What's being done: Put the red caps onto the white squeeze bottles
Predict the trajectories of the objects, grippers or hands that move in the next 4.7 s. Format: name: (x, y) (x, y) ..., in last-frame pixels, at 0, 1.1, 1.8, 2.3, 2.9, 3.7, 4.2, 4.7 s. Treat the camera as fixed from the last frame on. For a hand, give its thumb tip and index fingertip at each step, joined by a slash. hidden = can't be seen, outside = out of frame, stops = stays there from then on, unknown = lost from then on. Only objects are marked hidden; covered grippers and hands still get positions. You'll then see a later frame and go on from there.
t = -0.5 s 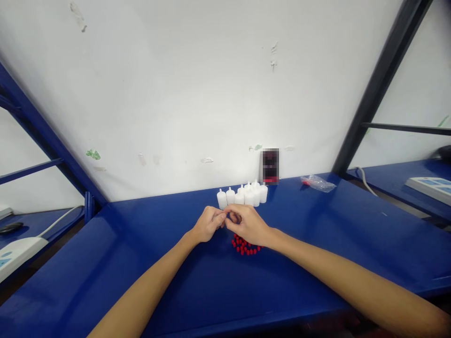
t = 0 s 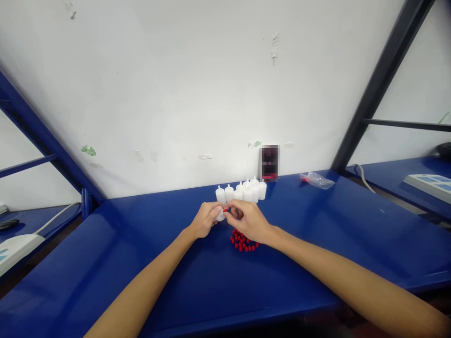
white squeeze bottle: (220, 215) (226, 217) (226, 217) (226, 217) (226, 217) (214, 213) (210, 213) (210, 213)
white nozzle top: hidden (209, 208) (222, 220) (224, 219) (227, 213) (213, 210) stops
small red cap: hidden (244, 222) (230, 213) (228, 210) (226, 207) (212, 205) stops
small red cap: hidden hidden hidden hidden hidden (244, 207) (227, 220) (228, 220)
left hand: (221, 206)/(225, 218) (215, 204)/(215, 211) (231, 215)/(232, 218) (233, 219)/(238, 209) (203, 199)/(207, 206) (218, 215)/(211, 207) (231, 219)/(230, 228) (230, 220)/(232, 222)
right hand: (227, 214)/(226, 214) (252, 222)/(245, 224) (232, 219)/(227, 216) (231, 221)/(228, 221) (234, 206)/(225, 201) (247, 212)/(243, 213) (230, 224)/(224, 225) (228, 222)/(224, 224)

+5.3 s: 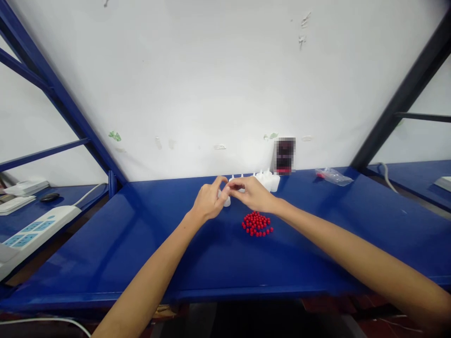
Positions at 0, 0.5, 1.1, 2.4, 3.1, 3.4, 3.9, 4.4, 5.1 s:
white nozzle top: hidden hidden hidden (231, 210) (211, 189) (214, 184) (215, 182) (216, 181) (221, 189)
small red cap: hidden hidden (255, 208) (242, 206) (213, 185) (218, 179) (218, 180) (212, 174) (227, 184)
left hand: (226, 187)/(227, 185) (206, 183)/(207, 194) (242, 206)/(249, 207) (244, 205)/(235, 217) (213, 185)/(216, 192) (219, 182)/(222, 182) (214, 177)/(218, 175) (222, 182)/(215, 177) (227, 193)/(224, 187)
right hand: (229, 190)/(225, 193) (228, 192)/(220, 191) (264, 214)/(253, 212) (243, 211)/(240, 212) (247, 202)/(245, 204) (248, 203)/(245, 205) (247, 207)/(243, 208) stops

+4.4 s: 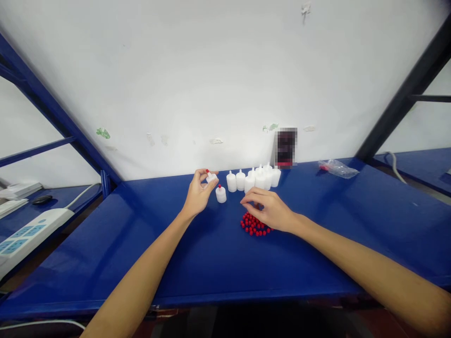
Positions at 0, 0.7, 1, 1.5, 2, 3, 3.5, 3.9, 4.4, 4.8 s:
white nozzle top: (211, 178) (218, 186) (215, 184) (216, 188) (216, 188) (217, 189) (217, 189) hidden hidden hidden
white nozzle top: hidden hidden hidden hidden (221, 191) (235, 197) (244, 203) (226, 190) (217, 183) (216, 184)
small red cap: (207, 171) (224, 181) (216, 178) (214, 182) (214, 183) (215, 183) (215, 183) hidden hidden hidden
small red cap: hidden hidden hidden hidden (243, 196) (239, 195) (244, 193) (222, 181) (213, 176) (216, 177)
left hand: (217, 180)/(211, 174) (224, 190)/(221, 184) (221, 187)/(217, 180) (222, 193)/(215, 185) (225, 190)/(226, 190) (240, 198)/(243, 189) (247, 202)/(248, 188) (233, 193)/(224, 177) (221, 186)/(216, 179) (220, 187)/(218, 179)
right hand: (246, 205)/(241, 206) (246, 206)/(241, 206) (246, 206)/(241, 206) (246, 205)/(241, 206) (243, 200)/(243, 196) (241, 212)/(237, 197) (246, 204)/(242, 193) (246, 199)/(243, 184) (262, 185)/(256, 175) (255, 192)/(250, 177)

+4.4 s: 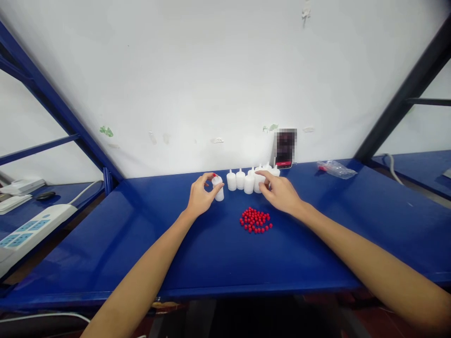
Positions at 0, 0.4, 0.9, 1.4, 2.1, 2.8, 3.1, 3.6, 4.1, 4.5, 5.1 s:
white squeeze bottle: (219, 192) (219, 189) (211, 185) (212, 185) (201, 182) stops
white squeeze bottle: (249, 184) (250, 183) (235, 201) (235, 201) (235, 201) (235, 201) (229, 196) (227, 199) stops
white nozzle top: (217, 181) (217, 182) (209, 178) (209, 178) (199, 176) stops
small red cap: (214, 175) (217, 175) (206, 172) (207, 172) (196, 169) stops
small red cap: hidden hidden hidden hidden hidden hidden hidden hidden (248, 204) (247, 201) (240, 197)
left hand: (222, 184)/(216, 177) (221, 185)/(218, 178) (212, 180)/(207, 170) (211, 181)/(209, 172) (204, 178)/(194, 165) (237, 203)/(239, 193) (232, 199)/(236, 193) (232, 202)/(233, 204) (233, 202)/(233, 205) (236, 202)/(234, 205) (241, 197)/(234, 211)
right hand: (262, 184)/(255, 174) (255, 190)/(250, 176) (250, 194)/(239, 184) (250, 196)/(242, 195) (252, 208)/(247, 209) (251, 208)/(246, 208) (250, 202)/(246, 206) (251, 207)/(245, 205) (251, 207)/(244, 206) (247, 202)/(243, 204) (240, 201)/(235, 201)

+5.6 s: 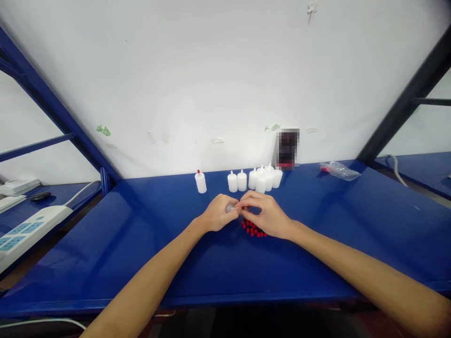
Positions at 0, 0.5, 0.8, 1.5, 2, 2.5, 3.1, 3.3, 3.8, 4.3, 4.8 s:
white squeeze bottle: (230, 207) (238, 199) (241, 205) (240, 200) (213, 186) stops
white nozzle top: hidden (226, 204) (229, 206) hidden hidden hidden hidden (237, 204) (240, 201) (215, 178) (214, 183)
small red cap: (239, 207) (246, 197) (244, 200) (240, 194) (229, 187) (215, 179) (215, 179) (215, 179) (215, 179) hidden hidden
small red cap: hidden hidden hidden hidden hidden (245, 201) (247, 201) (247, 200) (248, 200) (214, 172) (214, 182)
left hand: (244, 207)/(235, 217) (240, 208)/(238, 197) (240, 207)/(239, 202) (241, 197)/(240, 196) (226, 190)/(225, 189) (237, 200)/(238, 216) (244, 206)/(245, 209) (245, 204)/(247, 202) (239, 207)/(240, 198) (217, 181)/(212, 174) (217, 184)/(209, 179)
right hand: (241, 210)/(234, 211) (247, 198)/(242, 198) (245, 201)/(239, 202) (249, 196)/(249, 195) (251, 196)/(250, 197) (243, 206)/(243, 202) (243, 210)/(239, 208) (243, 210)/(238, 207) (246, 202)/(243, 201) (251, 198)/(247, 200) (252, 198)/(247, 199)

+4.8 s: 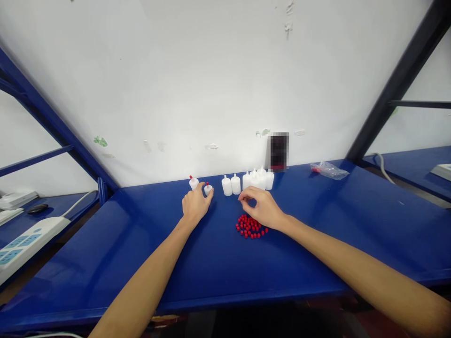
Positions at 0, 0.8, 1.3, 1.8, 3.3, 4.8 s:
white nozzle top: hidden hidden hidden (228, 207) (205, 188) (206, 187)
small red cap: hidden (238, 201) (240, 201) (234, 204) (205, 180) (205, 182)
left hand: (211, 189)/(204, 184) (225, 205)/(227, 209) (232, 207)/(232, 208) (233, 204)/(235, 211) (202, 195)/(208, 204) (213, 195)/(214, 207)
right hand: (244, 202)/(239, 203) (242, 202)/(236, 204) (241, 204)/(236, 202) (237, 211)/(229, 207) (205, 182)/(206, 182) (248, 213)/(235, 216)

